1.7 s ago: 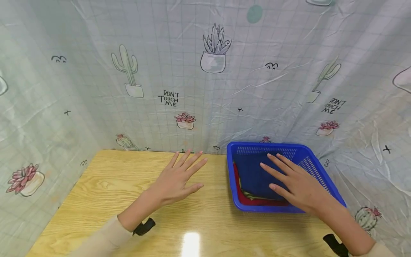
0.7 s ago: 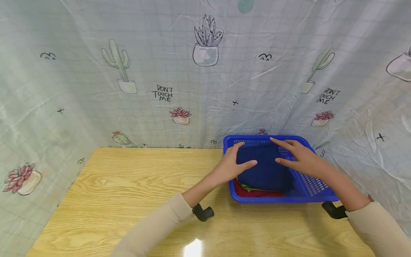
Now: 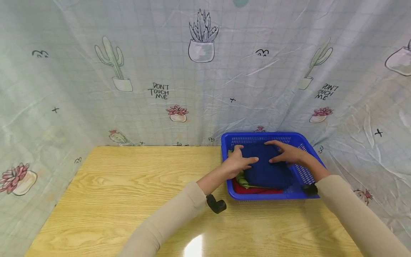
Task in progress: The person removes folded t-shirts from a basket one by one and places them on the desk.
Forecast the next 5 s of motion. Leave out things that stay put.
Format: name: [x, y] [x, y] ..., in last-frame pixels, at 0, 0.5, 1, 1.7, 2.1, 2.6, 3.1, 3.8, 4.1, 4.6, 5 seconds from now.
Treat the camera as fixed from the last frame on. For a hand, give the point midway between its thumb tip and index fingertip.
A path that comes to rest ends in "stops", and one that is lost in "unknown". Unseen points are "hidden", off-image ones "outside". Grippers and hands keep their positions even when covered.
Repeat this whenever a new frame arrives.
folded navy blue t-shirt: [266, 166] [267, 165] [269, 164] [270, 156] [269, 150] [255, 145] [235, 146] [206, 155] [193, 158] [174, 161] [165, 162]
left hand: [250, 152] [254, 155] [255, 154] [252, 146] [248, 140] [234, 135] [214, 137] [187, 145] [174, 149] [156, 152] [147, 154]
right hand: [266, 152] [267, 152] [267, 151] [274, 137] [275, 130] [263, 129] [245, 130] [219, 139] [206, 142] [186, 145] [177, 147]

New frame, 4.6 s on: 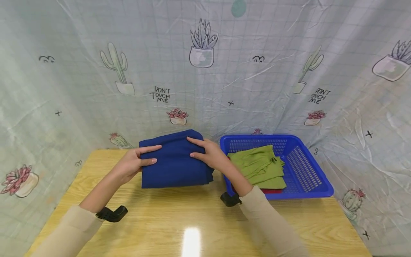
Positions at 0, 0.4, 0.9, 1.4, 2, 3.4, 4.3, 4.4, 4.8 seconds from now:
folded navy blue t-shirt: [175, 161] [167, 162] [163, 164] [152, 163] [140, 165] [146, 165] stops
left hand: [157, 153] [148, 155] [146, 156] [136, 156] [123, 157] [132, 158] [164, 159] [171, 159] [200, 158]
right hand: [187, 146] [178, 148] [175, 149] [164, 150] [153, 154] [161, 156] [210, 164] [219, 162] [251, 158]

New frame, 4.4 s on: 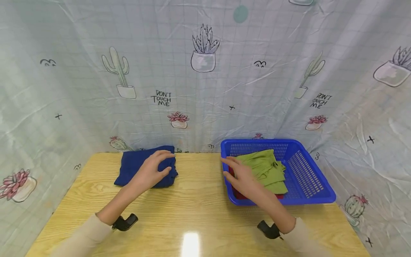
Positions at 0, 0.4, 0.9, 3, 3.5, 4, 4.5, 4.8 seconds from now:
folded green t-shirt: [261, 171] [261, 171] [261, 171] [273, 169] [272, 170] [271, 168] [268, 157] [265, 153]
left hand: [171, 162] [201, 163] [239, 151] [252, 157] [251, 160] [253, 158] [249, 146] [245, 142]
right hand: [220, 166] [253, 163] [272, 154] [276, 153] [273, 153] [273, 153] [274, 143] [273, 138]

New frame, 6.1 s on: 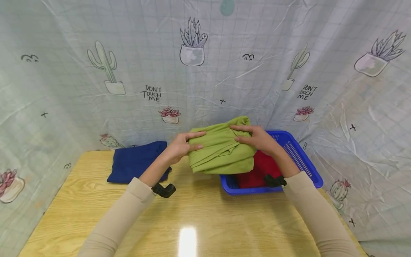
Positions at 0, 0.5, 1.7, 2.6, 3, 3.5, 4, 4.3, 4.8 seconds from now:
folded green t-shirt: [222, 148] [217, 149] [195, 153] [178, 161] [169, 167] [149, 173] [130, 187] [118, 194] [110, 199]
left hand: [202, 140] [197, 141] [176, 146] [158, 153] [150, 160] [132, 165] [112, 177] [102, 183] [93, 189]
right hand: [231, 133] [227, 134] [206, 138] [191, 144] [181, 149] [163, 156] [145, 172] [135, 177] [125, 185]

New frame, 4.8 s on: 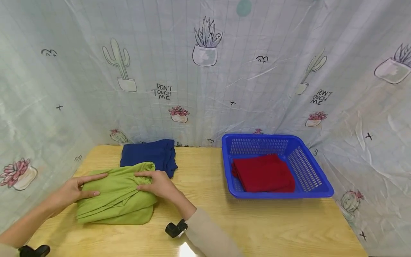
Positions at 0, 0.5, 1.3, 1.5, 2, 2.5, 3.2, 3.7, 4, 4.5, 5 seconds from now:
left hand: [101, 183] [105, 184] [104, 185] [103, 185] [115, 170] [166, 165] [245, 148] [253, 153] [254, 152] [255, 157] [258, 156]
right hand: [132, 182] [137, 183] [135, 187] [134, 188] [158, 178] [211, 159] [269, 144] [272, 151] [274, 159] stops

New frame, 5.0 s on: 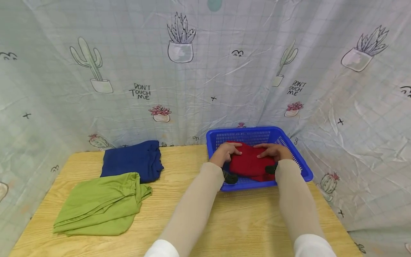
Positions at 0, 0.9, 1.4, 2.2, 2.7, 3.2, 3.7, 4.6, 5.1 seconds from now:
folded red t-shirt: [252, 161] [257, 147] [257, 145] [251, 146] [245, 146] [237, 145] [225, 145] [199, 147] [185, 154]
left hand: [241, 149] [240, 138] [239, 137] [231, 137] [226, 137] [217, 135] [205, 135] [178, 139] [164, 146]
right hand: [255, 152] [265, 134] [267, 131] [263, 132] [258, 132] [249, 131] [238, 131] [211, 133] [196, 140]

